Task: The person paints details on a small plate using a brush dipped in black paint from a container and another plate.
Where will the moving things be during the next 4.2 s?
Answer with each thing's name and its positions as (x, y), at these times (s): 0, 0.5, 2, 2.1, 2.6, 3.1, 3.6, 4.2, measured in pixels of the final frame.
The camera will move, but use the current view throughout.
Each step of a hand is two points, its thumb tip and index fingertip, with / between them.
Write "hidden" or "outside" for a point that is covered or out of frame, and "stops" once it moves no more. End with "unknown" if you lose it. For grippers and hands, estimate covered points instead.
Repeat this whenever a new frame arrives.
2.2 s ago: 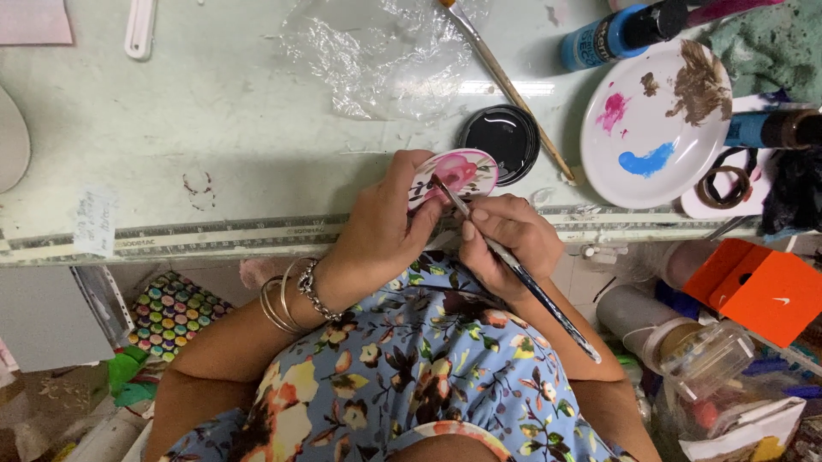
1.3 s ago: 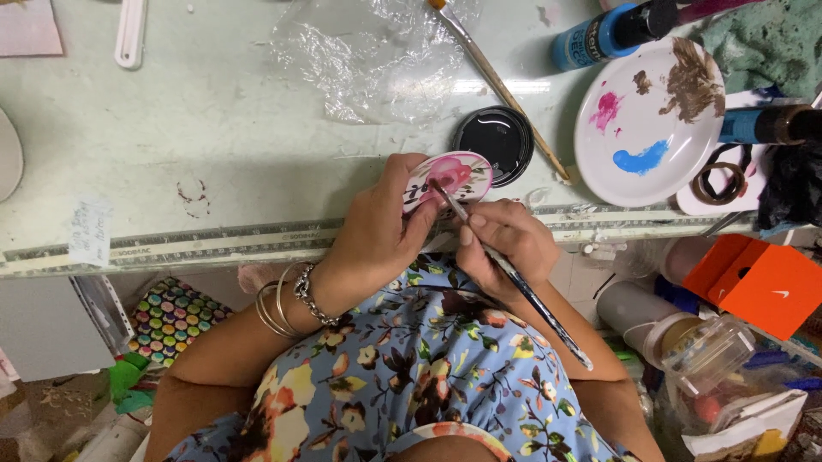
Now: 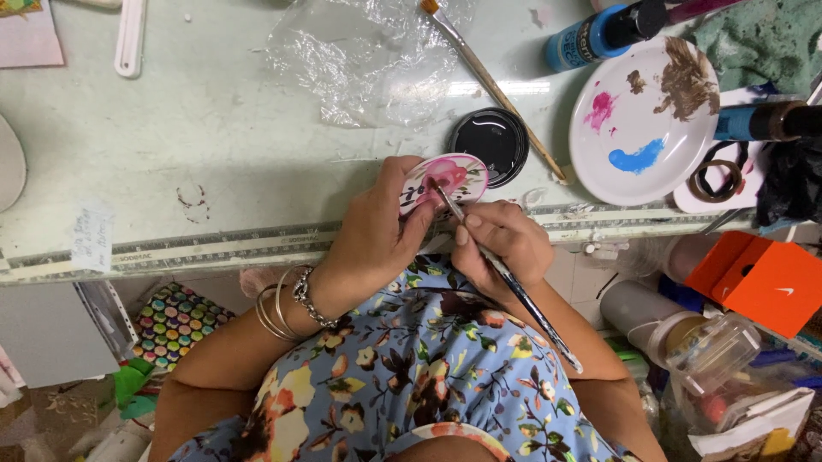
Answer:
paintbrush with dark paint-stained handle: (507, 275) (527, 272) (496, 276) (497, 279) (505, 277) (526, 279) (543, 266) (542, 264)
right hand: (456, 226)/(461, 227) (483, 225)/(495, 221) (447, 224)/(449, 220) (449, 225)/(449, 223) (458, 222)/(460, 222) (481, 234)/(486, 228) (480, 219)/(490, 214) (474, 215)/(488, 212)

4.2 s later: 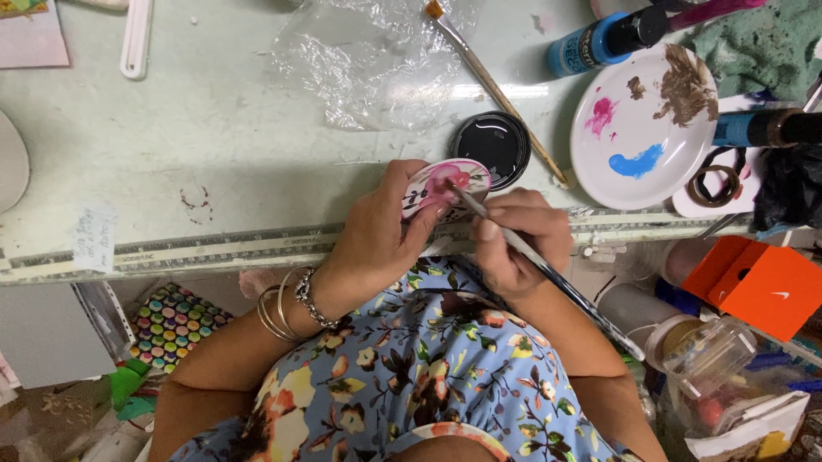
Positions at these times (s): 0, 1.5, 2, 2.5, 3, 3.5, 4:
small pink-rimmed floral plate: (446, 187) (452, 197) (433, 149) (419, 147) (425, 151) (428, 152) (418, 154)
paintbrush with dark paint-stained handle: (543, 267) (531, 202) (556, 280) (571, 278) (579, 245) (584, 243) (617, 267)
left hand: (437, 196)/(431, 165) (425, 194)/(440, 194) (417, 184)/(396, 175) (394, 183)/(375, 175) (401, 185)/(381, 174) (402, 184)/(382, 173) (416, 182)/(398, 162)
right hand: (477, 218)/(490, 215) (490, 164)/(507, 142) (496, 240)/(499, 228) (517, 235)/(518, 225) (513, 201)/(511, 197) (515, 198)/(513, 195) (566, 224)/(562, 217)

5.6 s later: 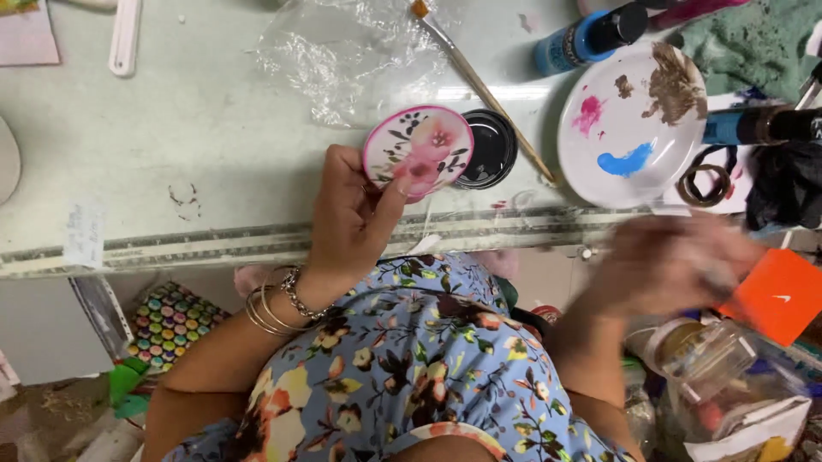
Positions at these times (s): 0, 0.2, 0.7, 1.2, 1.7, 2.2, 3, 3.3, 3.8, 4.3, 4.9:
small pink-rimmed floral plate: (417, 151) (414, 152) (413, 153) (413, 153) (415, 153) (416, 152) (416, 152) (417, 152) (421, 157) (403, 154) (403, 162)
paintbrush with dark paint-stained handle: (704, 276) (539, 280) (507, 280) (509, 275) (510, 277) (517, 280) (524, 281) (541, 277) (545, 290) (550, 287) (526, 277)
left hand: (404, 183)/(378, 180) (399, 184)/(375, 181) (380, 176)/(370, 182) (386, 178)/(376, 181) (386, 178)/(375, 182) (389, 176)/(378, 180) (388, 177)/(378, 181) (385, 175)/(375, 179) (387, 174)/(387, 168) (394, 190)/(359, 154) (406, 192)/(366, 181)
right hand: (713, 271)/(728, 256) (495, 239)/(502, 238) (449, 241)/(454, 234) (454, 233)/(460, 224) (457, 232)/(463, 226) (461, 230)/(471, 226) (471, 233)/(477, 229) (476, 232)/(485, 227) (481, 247)/(487, 248) (509, 248)/(518, 245) (481, 231)/(499, 230)

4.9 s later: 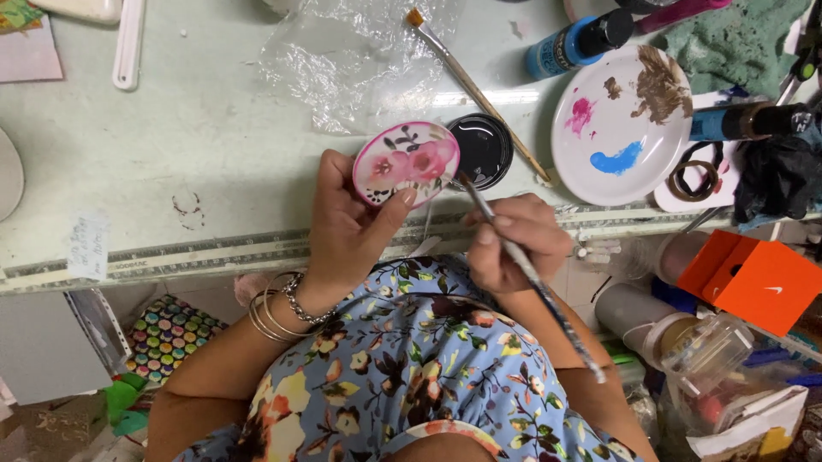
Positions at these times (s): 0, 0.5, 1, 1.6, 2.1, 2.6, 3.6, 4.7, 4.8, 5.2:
small pink-rimmed floral plate: (406, 164) (410, 168) (411, 170) (413, 170) (414, 168) (415, 170) (429, 170) (392, 158) (394, 157) (388, 165)
paintbrush with dark paint-stained handle: (528, 272) (501, 256) (496, 262) (512, 254) (523, 227) (531, 249) (548, 260) (610, 255) (621, 268) (682, 235)
left hand: (410, 193)/(371, 184) (408, 194)/(373, 188) (409, 194)/(375, 189) (406, 194)/(373, 189) (408, 197)/(371, 188) (407, 198)/(370, 189) (412, 196)/(412, 168) (383, 184)/(375, 157) (386, 184)/(377, 158) (380, 185)/(369, 164)
right hand: (483, 229)/(500, 227) (457, 206)/(469, 201) (445, 211)/(457, 206) (459, 202)/(472, 199) (497, 212)/(504, 198) (505, 231)/(511, 213) (471, 222)/(469, 218) (554, 208)/(560, 204) (577, 216)/(582, 213) (651, 174)/(646, 172)

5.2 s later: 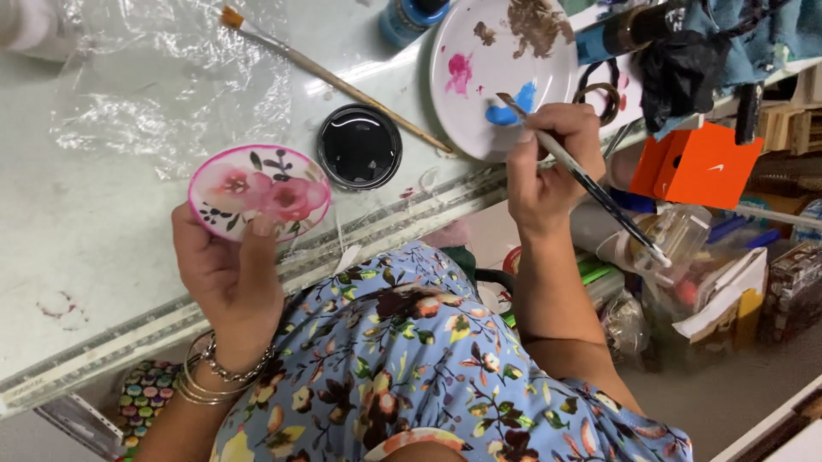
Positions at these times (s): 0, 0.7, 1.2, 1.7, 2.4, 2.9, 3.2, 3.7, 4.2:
small pink-rimmed floral plate: (259, 194) (264, 194) (273, 191) (277, 194) stops
paintbrush with dark paint-stained handle: (581, 178) (571, 169) (581, 177) (450, 257) (442, 249) (443, 260) (433, 257) (437, 258) (443, 256)
left hand: (257, 219)/(237, 200) (261, 219)/(243, 202) (265, 217)/(246, 196) (273, 222)/(255, 187) (272, 227)/(264, 195) stops
right hand: (535, 122)/(530, 121) (521, 118)/(516, 118) (517, 135)/(517, 127) (371, 233)/(376, 228) (360, 223)/(367, 212) (356, 228)/(363, 218) (355, 226)/(362, 215) (358, 225)/(363, 217) (363, 220)/(369, 212)

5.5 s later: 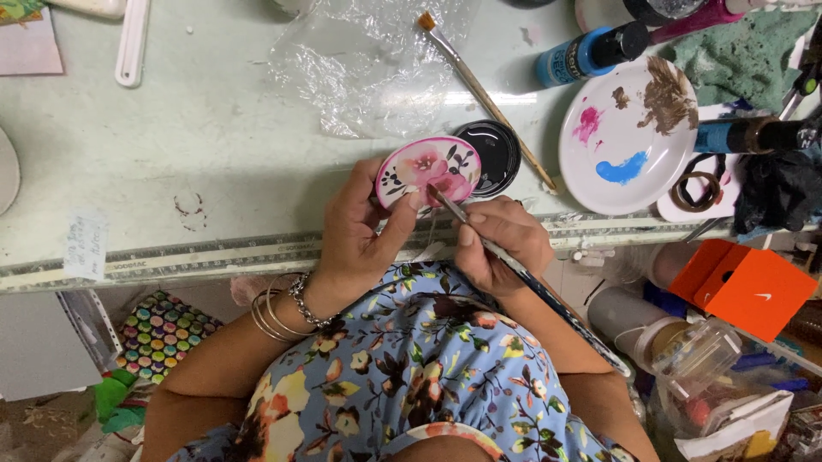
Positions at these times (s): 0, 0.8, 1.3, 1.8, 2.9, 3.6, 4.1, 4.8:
small pink-rimmed floral plate: (428, 176) (440, 171) (444, 174) (444, 175) (446, 170) (449, 177) (452, 180) (452, 184)
paintbrush with dark paint-stained handle: (527, 276) (533, 289) (528, 290) (518, 293) (664, 238) (667, 250) (562, 278) (555, 271)
left hand: (416, 197)/(412, 165) (416, 192)/(405, 137) (413, 189)/(413, 141) (411, 189)/(411, 145) (420, 198)/(404, 157) (418, 195)/(404, 159) (420, 195)/(419, 162) (420, 196)/(421, 159)
right hand: (459, 229)/(462, 227) (479, 241)/(488, 240) (472, 233)/(477, 234) (459, 237)/(465, 242) (639, 186)/(635, 185) (625, 187)/(630, 183) (486, 237)/(487, 239) (478, 236)/(473, 241)

